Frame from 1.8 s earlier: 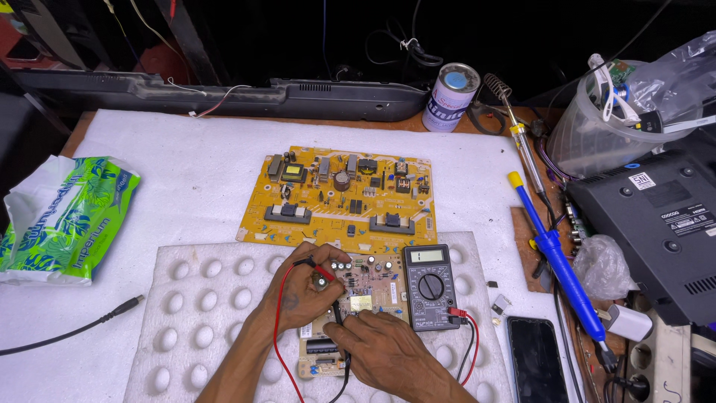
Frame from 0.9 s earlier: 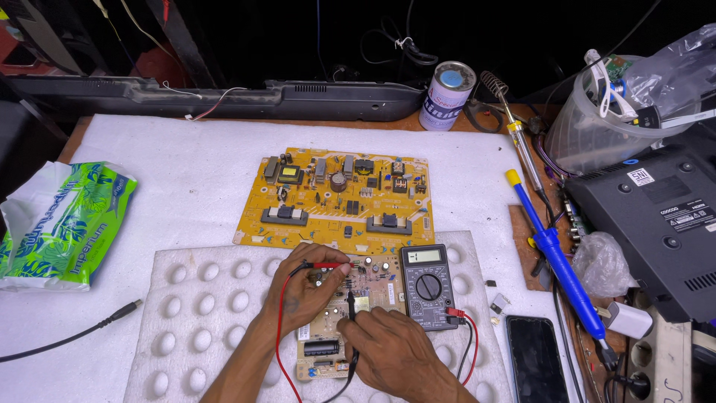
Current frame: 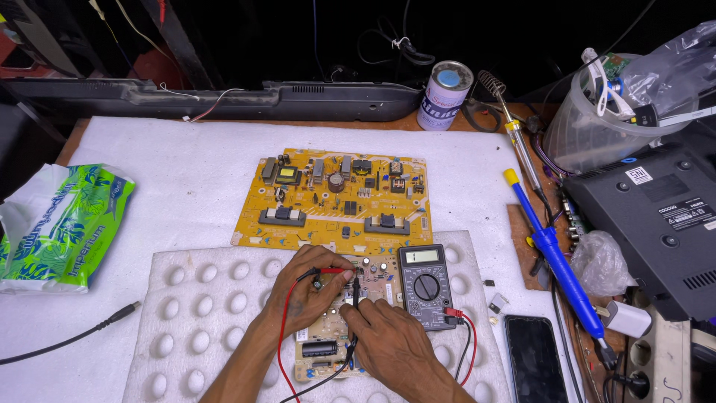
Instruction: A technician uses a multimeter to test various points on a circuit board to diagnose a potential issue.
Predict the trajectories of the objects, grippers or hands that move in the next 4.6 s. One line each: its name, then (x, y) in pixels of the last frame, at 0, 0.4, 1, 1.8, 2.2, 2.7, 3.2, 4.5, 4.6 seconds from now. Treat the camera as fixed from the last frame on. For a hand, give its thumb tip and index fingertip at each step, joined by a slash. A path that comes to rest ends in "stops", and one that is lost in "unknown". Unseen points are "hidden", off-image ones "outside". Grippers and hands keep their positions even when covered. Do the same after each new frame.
black multimeter probe: (356, 297) (356, 297) (357, 297) (377, 296) (380, 295) (382, 292) stops
right hand: (358, 328)/(344, 310) (358, 326)/(347, 315) (357, 323)/(348, 316) (383, 314)/(367, 298) (383, 309)/(379, 293) (384, 300)/(384, 289) (383, 297)/(383, 287) (387, 299)/(385, 286) (394, 300)/(393, 287)

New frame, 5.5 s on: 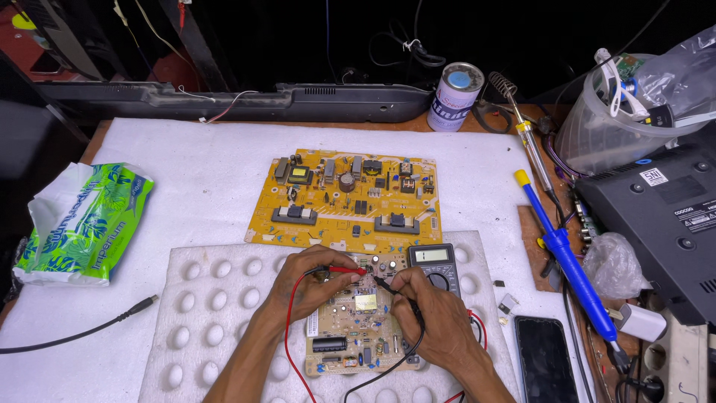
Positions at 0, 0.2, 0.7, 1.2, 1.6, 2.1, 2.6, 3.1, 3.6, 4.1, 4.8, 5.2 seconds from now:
small yellow circuit board with green underside: (360, 315) (360, 315) (360, 315) (360, 315) (360, 315) (360, 315) (358, 314) (356, 308) (381, 286) (333, 243) (360, 233) (357, 233)
red multimeter probe: (343, 270) (344, 270) (342, 270) (311, 255) (317, 260) (329, 283) (333, 285) (329, 325) stops
black multimeter probe: (394, 291) (395, 291) (391, 294) (353, 312) (337, 310) (332, 336) (372, 327) stops
digital multimeter: (436, 280) (436, 280) (436, 280) (436, 280) (436, 280) (436, 280) (440, 278) (454, 278) (450, 283) stops
left hand: (357, 279)/(357, 269) (358, 277)/(357, 268) (358, 273)/(356, 267) (326, 249)/(336, 238) (326, 253)/(331, 243) (353, 285)/(346, 249) (333, 282)/(345, 253) (326, 269)/(341, 254) (350, 296)/(311, 231) (304, 258)/(254, 244) (320, 251)/(313, 235) (324, 250)/(328, 237)
right hand: (400, 300)/(398, 290) (401, 301)/(399, 290) (402, 301)/(399, 290) (372, 322)/(368, 317) (372, 323)/(341, 308) (367, 324)/(333, 310) (399, 299)/(387, 270) (388, 289)/(413, 244) (428, 308)/(465, 293) (397, 296)/(456, 241) (402, 281)/(404, 247) (392, 281)/(403, 282)

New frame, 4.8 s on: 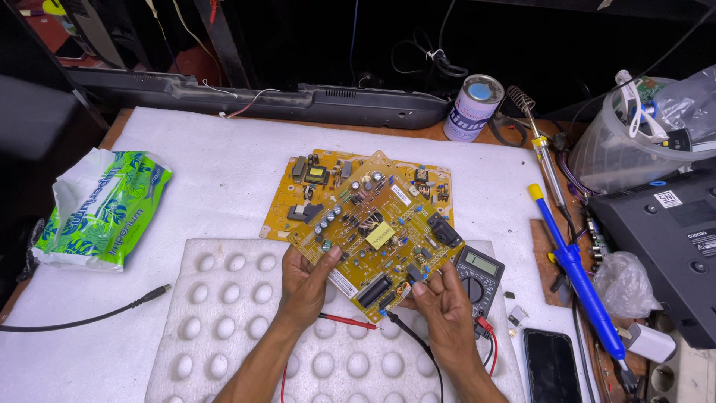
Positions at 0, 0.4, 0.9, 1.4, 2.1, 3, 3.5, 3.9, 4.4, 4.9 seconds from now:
small yellow circuit board with green underside: (376, 235) (372, 235) (361, 232) (385, 275) (407, 283) (409, 284) (409, 286) (410, 287) (407, 287) (402, 287)
left hand: (337, 250)/(331, 234) (343, 249)/(346, 237) (333, 250)/(332, 240) (363, 265)/(360, 252) (377, 279)/(373, 272) (381, 281)/(382, 266) (380, 282)/(380, 271) (380, 284)/(381, 269) (374, 282)/(376, 259) (378, 297)/(373, 263)
right hand: (417, 285)/(420, 251) (407, 284)/(418, 286) (391, 299)/(399, 295) (392, 316)/(396, 308) (397, 286)/(400, 278) (398, 279)/(404, 286) (395, 282)/(399, 285) (399, 289)/(400, 280) (400, 298)/(431, 287) (422, 286)/(440, 259)

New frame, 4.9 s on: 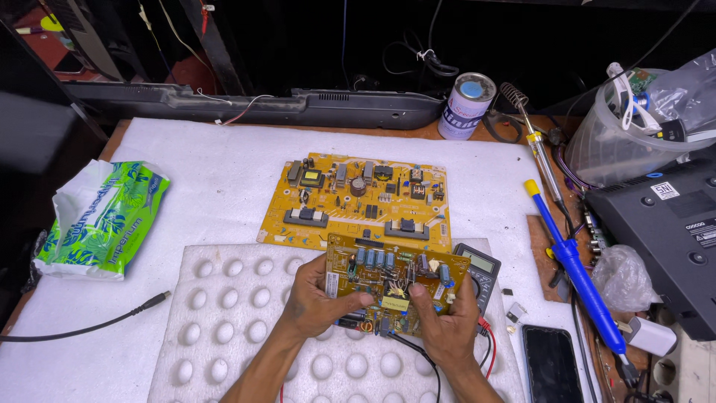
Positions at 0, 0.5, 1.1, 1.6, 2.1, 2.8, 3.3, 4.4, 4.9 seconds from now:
small yellow circuit board with green underside: (394, 287) (392, 289) (395, 286) (388, 290) (389, 292) (386, 294) (386, 291) (374, 270) (370, 273)
left hand: (371, 297)/(366, 263) (372, 291)/(367, 266) (374, 284)/(374, 262) (356, 269)/(348, 293) (351, 268)/(352, 290) (351, 270)/(371, 280) (354, 273)/(355, 289) (347, 267)/(351, 256) (350, 266)/(349, 254)
right hand: (415, 285)/(433, 257) (415, 288)/(431, 263) (420, 287)/(475, 261) (383, 280)/(380, 270) (382, 281)/(378, 275) (382, 280)/(378, 272) (378, 283)/(379, 266) (399, 282)/(411, 257) (396, 285)/(406, 260)

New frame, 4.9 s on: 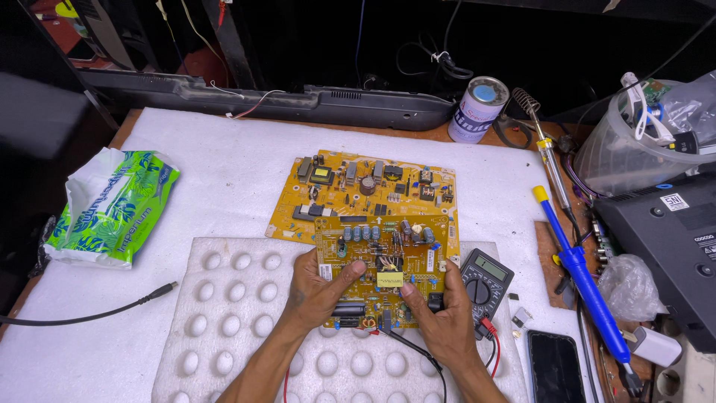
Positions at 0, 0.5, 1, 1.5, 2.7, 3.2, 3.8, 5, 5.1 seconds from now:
small yellow circuit board with green underside: (380, 272) (380, 271) (378, 271) (406, 258) (310, 203) (356, 241) (386, 265) (419, 306) (416, 302)
left hand: (361, 264)/(360, 252) (361, 260)/(357, 260) (359, 260)/(359, 255) (314, 269)/(349, 221) (259, 213)/(282, 196) (311, 230)/(315, 204) (344, 246)/(352, 218) (405, 353)/(412, 353) (404, 353)/(410, 356)
right hand: (405, 285)/(416, 260) (406, 284)/(416, 260) (406, 284)/(415, 257) (423, 309)/(430, 298) (425, 310)/(444, 287) (433, 289)/(447, 252) (411, 282)/(453, 243) (509, 315)/(473, 249) (486, 305)/(474, 250)

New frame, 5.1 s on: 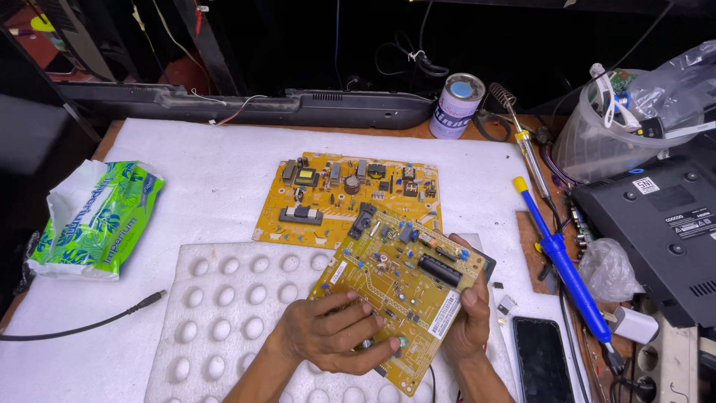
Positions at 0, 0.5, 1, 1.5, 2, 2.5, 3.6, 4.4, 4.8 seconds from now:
small yellow circuit board with green underside: (398, 294) (400, 296) (375, 259) (349, 240) (354, 243) (354, 240) (338, 234) (362, 264) (343, 235)
blue desoldering pump: (562, 260) (562, 260) (562, 260) (538, 204) (577, 202) (576, 246) stops
soldering iron with clear and yellow handle: (526, 147) (526, 147) (526, 147) (526, 147) (526, 147) (524, 148) (408, 252) (502, 246) (426, 263)
left hand: (388, 344)/(393, 346) (378, 319)/(386, 315) (355, 283)/(341, 267) (331, 244)/(328, 232) (337, 246)/(334, 237) (329, 237)/(329, 231) (313, 232)/(310, 216) (369, 308)/(368, 310) (327, 242)/(320, 225)
right hand: (464, 292)/(453, 241) (468, 302)/(459, 242) (434, 281)/(446, 238) (505, 208)/(517, 197) (560, 218)/(562, 200) (525, 172)/(537, 171) (429, 272)/(434, 252) (497, 269)/(504, 255) (442, 282)/(448, 267)

